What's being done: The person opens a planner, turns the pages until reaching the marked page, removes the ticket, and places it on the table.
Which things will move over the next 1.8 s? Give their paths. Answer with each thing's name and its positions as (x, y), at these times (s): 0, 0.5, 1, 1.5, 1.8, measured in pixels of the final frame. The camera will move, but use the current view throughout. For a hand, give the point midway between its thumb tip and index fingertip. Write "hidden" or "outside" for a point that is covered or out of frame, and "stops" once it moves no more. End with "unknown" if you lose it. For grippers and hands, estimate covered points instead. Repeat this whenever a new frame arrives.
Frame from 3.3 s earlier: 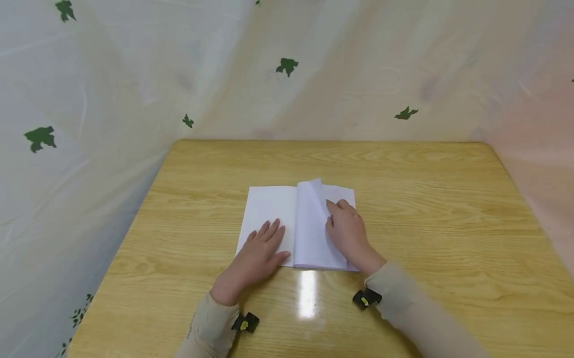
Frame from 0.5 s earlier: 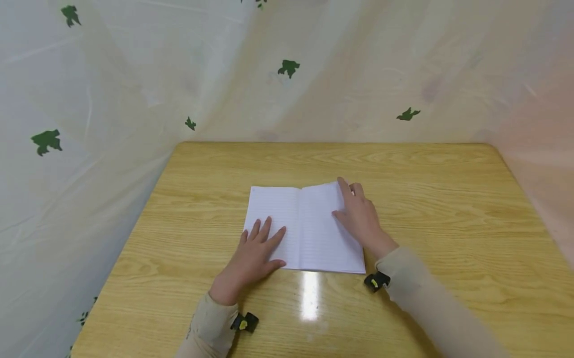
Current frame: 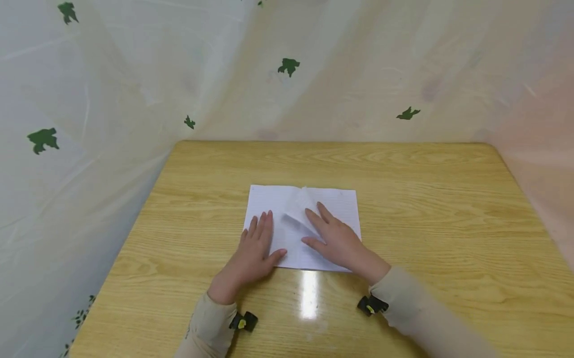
left hand: (279, 232) (286, 236) (285, 246) (285, 247) unknown
right hand: (307, 223) (289, 241) (300, 242) (320, 221) (329, 208)

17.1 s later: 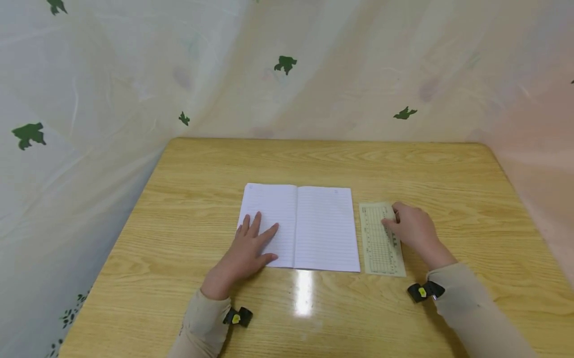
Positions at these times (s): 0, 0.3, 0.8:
left hand: (277, 241) (262, 230) (246, 205)
right hand: (389, 220) (392, 211) (393, 206)

